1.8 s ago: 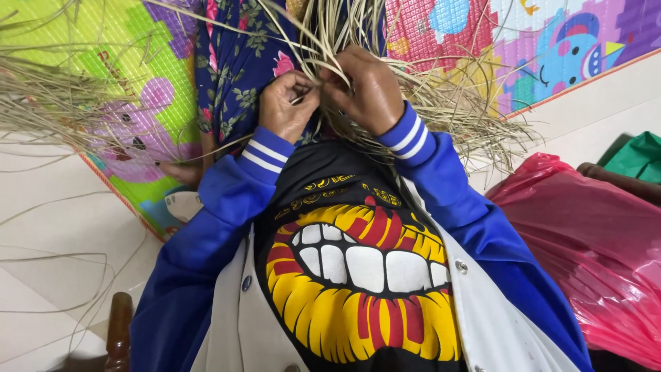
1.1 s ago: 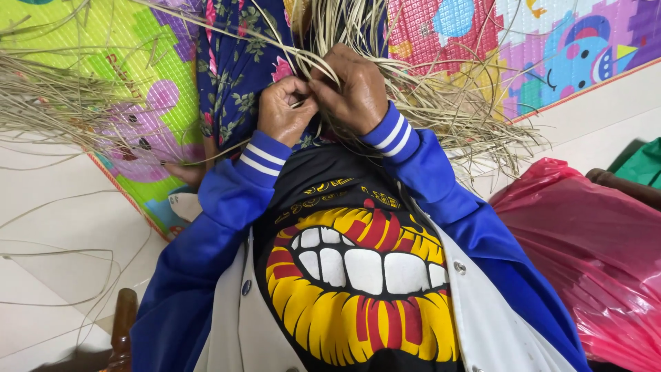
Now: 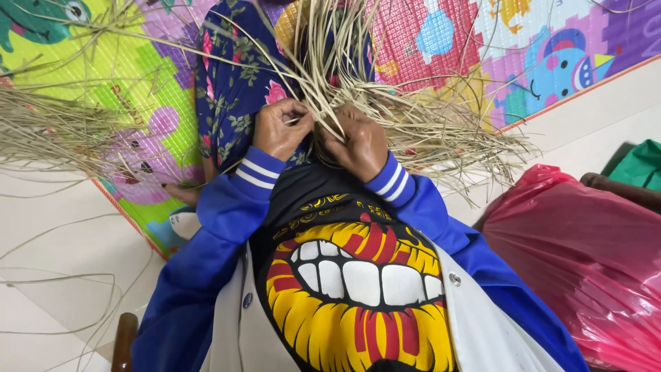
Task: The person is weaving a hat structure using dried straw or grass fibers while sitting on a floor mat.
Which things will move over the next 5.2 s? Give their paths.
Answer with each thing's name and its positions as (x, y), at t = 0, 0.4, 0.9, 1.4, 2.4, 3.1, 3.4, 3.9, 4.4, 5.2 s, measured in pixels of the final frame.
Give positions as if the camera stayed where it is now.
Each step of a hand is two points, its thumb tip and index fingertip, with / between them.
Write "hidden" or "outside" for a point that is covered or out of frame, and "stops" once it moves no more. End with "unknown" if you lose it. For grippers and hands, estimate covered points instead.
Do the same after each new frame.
partly woven straw hat with long loose fibers: (339, 105) (337, 109) (331, 109) (338, 107) (333, 107) (336, 88) (326, 87) (336, 106) (326, 104) (331, 105)
left hand: (315, 115)/(311, 113) (315, 120)/(312, 118) (316, 112)/(312, 108) (313, 109)/(309, 99) (323, 114)/(320, 112) (329, 110)/(316, 111) (325, 109)/(317, 110) (315, 101)/(310, 99) (314, 107)/(308, 109) (319, 107)/(308, 110)
right hand: (322, 133)/(327, 130) (301, 129)/(317, 130) (311, 107)/(318, 97) (329, 144)/(334, 123) (330, 119)/(336, 113) (333, 100)/(339, 89) (317, 110)/(327, 101) (329, 128)/(339, 115) (324, 123)/(338, 117) (329, 97)/(329, 99)

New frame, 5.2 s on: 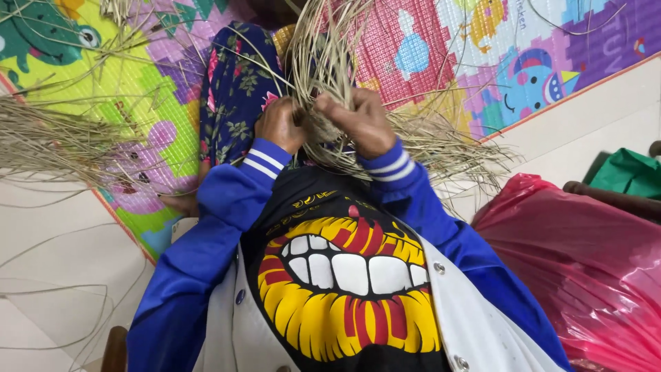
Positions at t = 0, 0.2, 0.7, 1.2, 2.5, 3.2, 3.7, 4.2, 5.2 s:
partly woven straw hat with long loose fibers: (322, 114) (322, 108) (323, 112) (349, 119) (335, 123) (341, 117) (330, 124) (329, 110) (316, 123)
left hand: (312, 116)/(302, 120) (306, 113)/(303, 113) (311, 112)/(310, 109) (325, 116)/(322, 114) (327, 129)/(320, 124) (242, 73)/(229, 64) (126, 74)/(100, 63) (276, 146)/(277, 131) (301, 74)/(296, 65)
right hand: (319, 104)/(319, 106) (328, 114)/(335, 100) (332, 116)/(334, 116) (369, 122)/(370, 122) (328, 149)/(335, 148) (332, 145)/(339, 141) (321, 146)/(333, 146) (312, 139)/(317, 141) (313, 150)/(318, 152)

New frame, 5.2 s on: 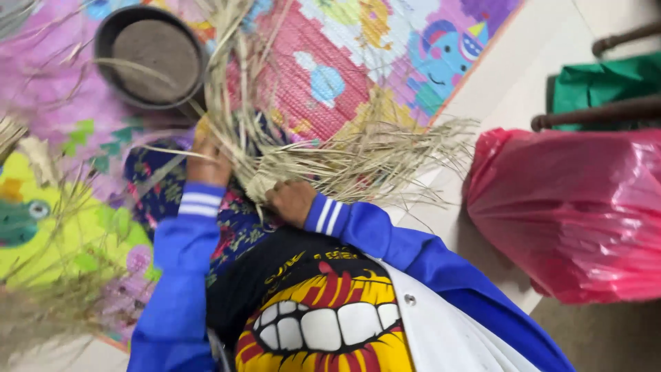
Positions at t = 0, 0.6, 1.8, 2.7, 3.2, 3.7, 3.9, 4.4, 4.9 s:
partly woven straw hat with long loose fibers: (264, 174) (278, 145) (275, 152) (273, 159) (274, 154) (275, 165) (273, 166) (271, 167) (267, 168)
left hand: (231, 140)/(225, 134) (244, 170)/(240, 162) (246, 159)/(250, 156) (260, 166)/(258, 152) (269, 166)/(264, 165) (260, 167)/(255, 166) (249, 193)/(234, 172) (245, 175)/(236, 181) (247, 179)/(243, 183)
right hand: (270, 198)/(278, 197) (271, 175)/(283, 173) (297, 205)/(307, 192) (270, 155)/(265, 142) (243, 183)/(246, 180) (258, 157)/(258, 155) (261, 160)/(260, 159) (259, 167)/(260, 164) (254, 168)/(256, 160)

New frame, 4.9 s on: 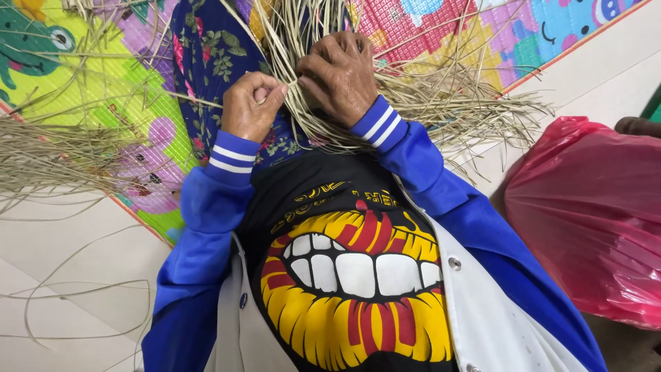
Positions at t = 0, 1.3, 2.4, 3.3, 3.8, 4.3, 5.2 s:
partly woven straw hat with long loose fibers: (312, 83) (312, 72) (325, 78) (329, 78) (332, 77) (322, 76) (324, 84)
left hand: (285, 90)/(278, 94) (284, 100)/(287, 93) (295, 97)/(293, 90) (297, 95)/(298, 90) (301, 102)/(297, 102) (293, 93)/(292, 90) (299, 92)/(296, 92)
right hand: (299, 78)/(303, 69) (288, 104)/(292, 101) (308, 110)/(317, 103) (308, 112)/(315, 118) (305, 84)/(312, 97) (302, 85)/(301, 64) (314, 116)/(320, 120)

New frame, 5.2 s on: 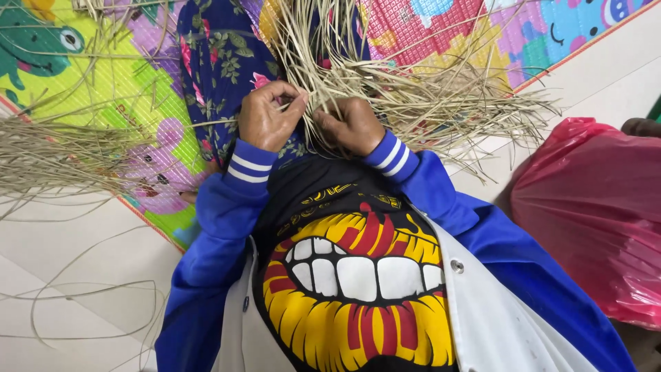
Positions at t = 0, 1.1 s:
partly woven straw hat with long loose fibers: (328, 89) (309, 80)
left hand: (304, 97)/(301, 96) (293, 103)/(285, 105)
right hand: (318, 120)/(324, 125) (300, 80)/(307, 72)

